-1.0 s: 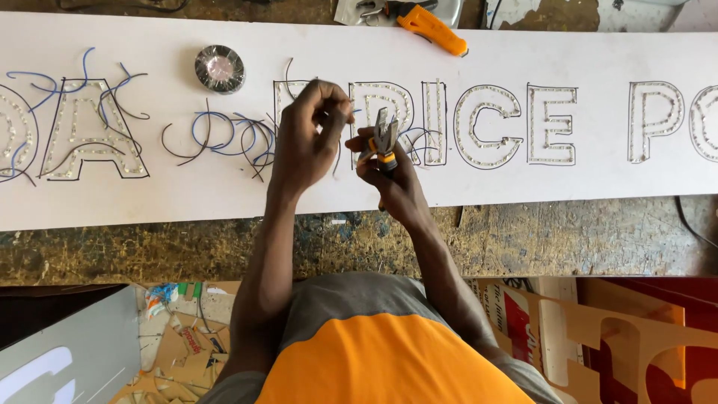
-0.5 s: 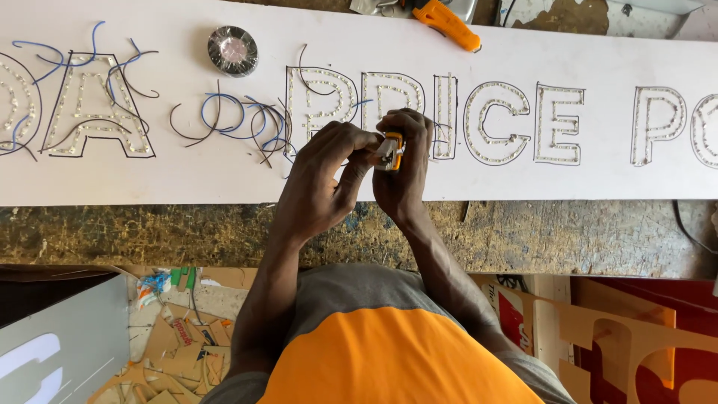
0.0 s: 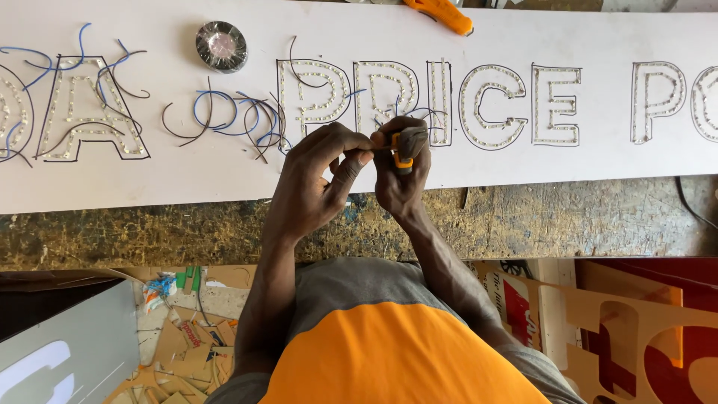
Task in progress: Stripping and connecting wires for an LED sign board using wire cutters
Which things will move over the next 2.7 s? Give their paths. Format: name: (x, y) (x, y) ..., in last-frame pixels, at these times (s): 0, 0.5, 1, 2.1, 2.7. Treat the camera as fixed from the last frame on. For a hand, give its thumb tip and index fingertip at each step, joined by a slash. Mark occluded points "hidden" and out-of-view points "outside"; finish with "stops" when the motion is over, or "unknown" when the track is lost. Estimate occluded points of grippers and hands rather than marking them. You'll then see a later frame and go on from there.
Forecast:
wire cutters with orange and black handles: (405, 149) (394, 141) (372, 133) (365, 112) (343, 114)
short thin brown wire piece: (370, 149) (360, 154) (346, 125) (282, 94) (300, 109)
left hand: (368, 154)/(378, 150) (372, 158)/(371, 162) (341, 116)/(345, 103) (318, 98)/(316, 90) (332, 112)/(329, 104)
right hand: (380, 140)/(388, 128) (371, 146)/(372, 130) (346, 151)/(346, 132) (331, 125)/(341, 105) (326, 131)/(325, 109)

